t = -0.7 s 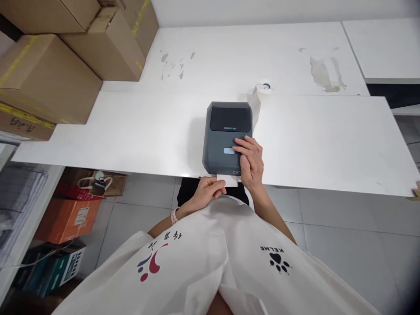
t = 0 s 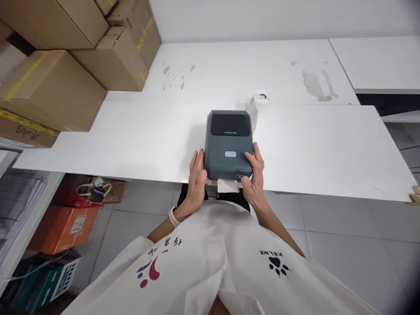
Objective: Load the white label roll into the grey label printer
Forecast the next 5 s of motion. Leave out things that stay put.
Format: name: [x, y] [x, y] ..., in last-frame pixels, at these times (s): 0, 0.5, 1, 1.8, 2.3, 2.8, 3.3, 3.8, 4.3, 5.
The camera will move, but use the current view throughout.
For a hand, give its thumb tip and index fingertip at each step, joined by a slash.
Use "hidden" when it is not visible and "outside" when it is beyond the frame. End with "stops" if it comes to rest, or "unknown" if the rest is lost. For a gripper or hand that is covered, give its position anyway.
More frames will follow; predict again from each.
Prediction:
grey label printer: [229, 145] [228, 131] [229, 122] stops
small narrow white label roll: [225, 147] [225, 147] [225, 147] [278, 134] [269, 128] stops
large wide white label roll: [261, 101] [261, 101] [261, 101] [261, 101] [261, 101] [277, 111] [223, 136] [224, 137] stops
left hand: [202, 168]/[204, 150] [214, 139]/[206, 117] [217, 143]/[205, 119] [214, 144]/[204, 121] [213, 144]/[203, 121] [213, 145]/[202, 121] [214, 145]/[202, 121] [213, 145]/[202, 121] [213, 146]/[207, 122] [213, 157]/[204, 141]
right hand: [241, 175]/[242, 152] [290, 89]/[304, 36] [235, 116]/[226, 107] [272, 139]/[272, 132] [262, 115]/[267, 96] [273, 97]/[268, 99] [224, 146]/[218, 127] [223, 155]/[216, 142] [220, 178]/[215, 170] [252, 137]/[250, 120]

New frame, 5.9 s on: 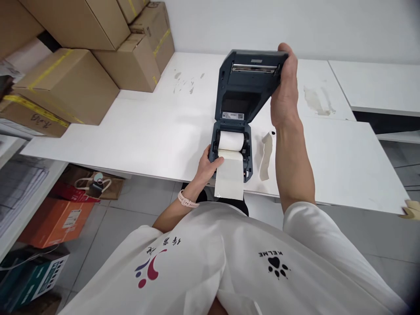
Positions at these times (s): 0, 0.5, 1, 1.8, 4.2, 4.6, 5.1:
grey label printer: [233, 127] [234, 147] [233, 147] [233, 147] [233, 123] stops
large wide white label roll: [232, 141] hidden hidden hidden [238, 139] [272, 109] [263, 117]
left hand: [225, 157]/[213, 143] [207, 151]/[206, 144] [226, 159]/[220, 148] [225, 185]/[214, 199] [220, 145]/[211, 124] [218, 147]/[210, 124] [217, 148]/[211, 125]
right hand: [252, 91]/[268, 45] [242, 159]/[249, 142] [241, 162]/[251, 144] [241, 163]/[251, 144] [239, 154]/[228, 125] [263, 123]/[268, 101] [272, 141]/[268, 129]

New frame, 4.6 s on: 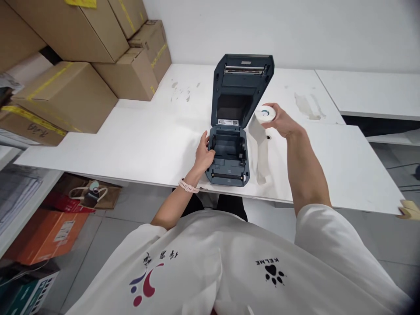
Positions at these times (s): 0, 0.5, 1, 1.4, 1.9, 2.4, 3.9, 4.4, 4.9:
grey label printer: [229, 131] [229, 132] [229, 130] [228, 131] [229, 132] [228, 132] [229, 152] [229, 151] [232, 147]
small narrow white label roll: [266, 138] [266, 140] [225, 141] [221, 152] [225, 152] [226, 154] hidden hidden hidden
large wide white label roll: [265, 115] [257, 122] stops
left hand: [215, 152]/[207, 131] [214, 153]/[207, 131] [214, 153]/[207, 131] [217, 152]/[209, 132] [220, 151]/[211, 132] [223, 160]/[208, 144] [213, 181]/[212, 187] [212, 180]/[214, 197] [199, 154]/[207, 139]
right hand: [258, 128]/[261, 108] [267, 146]/[263, 134] [230, 147]/[227, 144] [226, 159]/[220, 155] [226, 174]/[217, 165] [228, 173]/[222, 167] [245, 164]/[233, 157] [236, 168]/[229, 164] [262, 158]/[269, 122]

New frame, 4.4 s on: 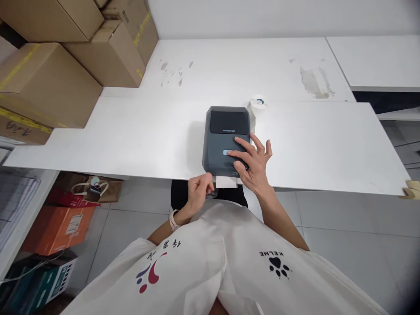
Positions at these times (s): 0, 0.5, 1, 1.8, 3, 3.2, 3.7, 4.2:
grey label printer: [226, 141] [229, 138] [226, 122] [226, 119] [225, 118] [226, 112] [224, 118] [225, 118]
small narrow white label roll: hidden hidden [224, 143] [269, 144] [265, 131] stops
large wide white label roll: [258, 105] [258, 105] [258, 105] [258, 105] [244, 113] [224, 131] [223, 133] [224, 135]
left hand: [209, 173]/[212, 190] [192, 147]/[201, 129] [219, 140]/[208, 117] [212, 140]/[205, 119] stops
right hand: [235, 159]/[227, 155] [263, 148]/[271, 105] [296, 17]/outside [266, 154]/[254, 144] [241, 127]/[237, 112] [224, 142]/[218, 126] [221, 153]/[214, 139] [216, 174]/[211, 155]

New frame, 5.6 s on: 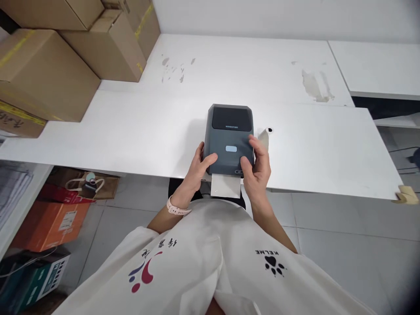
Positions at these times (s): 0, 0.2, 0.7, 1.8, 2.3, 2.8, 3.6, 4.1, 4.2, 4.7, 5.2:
grey label printer: [229, 140] [230, 140] [229, 141] [229, 141] [228, 122] stops
small narrow white label roll: [268, 132] [268, 132] [268, 132] [268, 132] [268, 132] [268, 132] [268, 132] [268, 132] [268, 132] [268, 132] [278, 127]
large wide white label roll: hidden hidden hidden hidden [226, 135] [225, 134] [270, 97] [261, 108] stops
right hand: [246, 160]/[253, 136] [240, 160]/[260, 138] [240, 160]/[256, 138] [244, 158]/[259, 134] [299, 57]/[304, 14] [222, 132]/[218, 118] [261, 111]/[269, 88] [257, 115]/[260, 100] [267, 111]/[266, 104] [273, 147]/[272, 146] [266, 135]/[258, 124]

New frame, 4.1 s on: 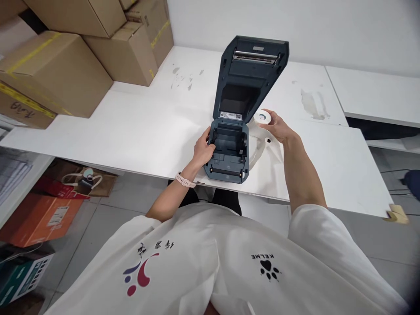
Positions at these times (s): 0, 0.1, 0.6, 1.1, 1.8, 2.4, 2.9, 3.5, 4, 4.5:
grey label printer: [231, 126] [231, 126] [231, 126] [231, 127] [230, 126] [230, 126] [231, 126] [231, 126] [231, 147] [231, 147]
small narrow white label roll: [268, 141] [268, 141] [268, 141] [276, 138] [223, 145] [225, 146] stops
right hand: [258, 125]/[261, 112] [267, 123]/[267, 116] [272, 156]/[271, 155] [265, 144]/[258, 133] [228, 161]/[221, 158] [228, 171]/[223, 163] [230, 174]/[225, 166] [329, 10]/[281, 27] [246, 158]/[240, 150] [240, 159]/[256, 139]

